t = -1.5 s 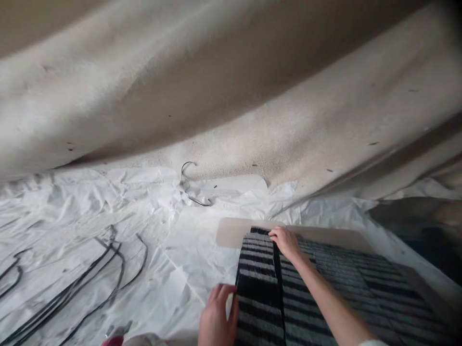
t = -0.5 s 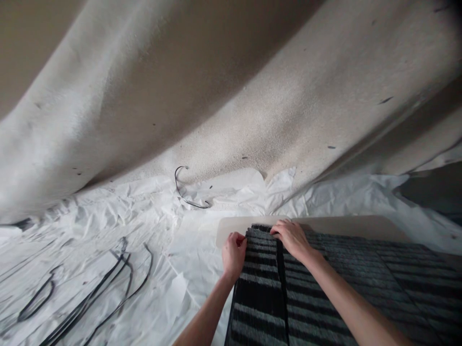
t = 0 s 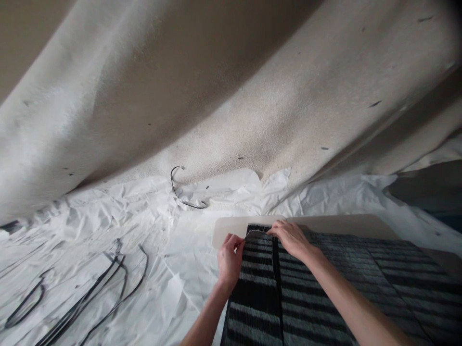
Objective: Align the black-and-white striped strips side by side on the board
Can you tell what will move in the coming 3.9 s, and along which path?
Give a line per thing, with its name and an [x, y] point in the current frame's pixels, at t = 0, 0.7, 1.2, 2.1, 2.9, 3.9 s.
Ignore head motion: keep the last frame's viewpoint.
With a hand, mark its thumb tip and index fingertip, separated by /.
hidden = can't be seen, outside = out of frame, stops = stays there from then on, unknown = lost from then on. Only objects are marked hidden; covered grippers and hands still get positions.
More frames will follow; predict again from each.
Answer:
black-and-white striped strip: [254, 299] [255, 300] [254, 300] [254, 298] [256, 297] [253, 322]
left hand: [243, 242]/[244, 247] [243, 244]/[243, 248] [242, 240]/[243, 241] [241, 240]/[240, 245] [248, 245]/[245, 247] outside/[227, 323]
right hand: [275, 236]/[266, 236] [275, 234]/[265, 233] [276, 233]/[265, 234] [275, 234]/[267, 235] [279, 226]/[272, 223] [266, 273]/[261, 275]

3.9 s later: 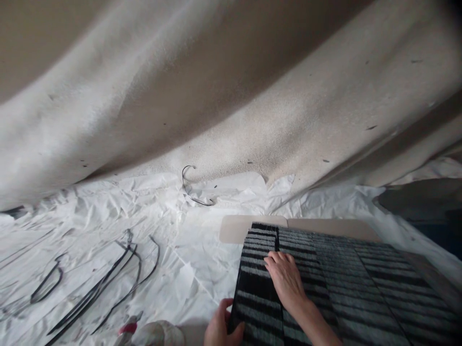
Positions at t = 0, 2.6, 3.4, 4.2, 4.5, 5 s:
black-and-white striped strip: [258, 303] [258, 303] [257, 315] [256, 329] [254, 332] [257, 314]
right hand: [270, 264]/[266, 265] [271, 237]/[268, 237] [267, 262]/[264, 264] [267, 260]/[263, 258] [267, 259]/[263, 258] [268, 256]/[262, 256]

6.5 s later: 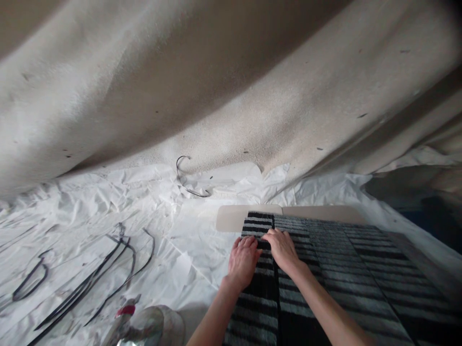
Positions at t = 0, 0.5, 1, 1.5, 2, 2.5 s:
left hand: [260, 250]/[261, 243] [262, 251]/[261, 247] [263, 253]/[261, 248] [263, 256]/[261, 248] [261, 257]/[261, 248] [250, 254]/[254, 245]
right hand: [267, 239]/[262, 243] [267, 238]/[261, 240] [272, 232]/[263, 231] [273, 240]/[264, 238] [273, 239]/[264, 238] [268, 237]/[265, 240]

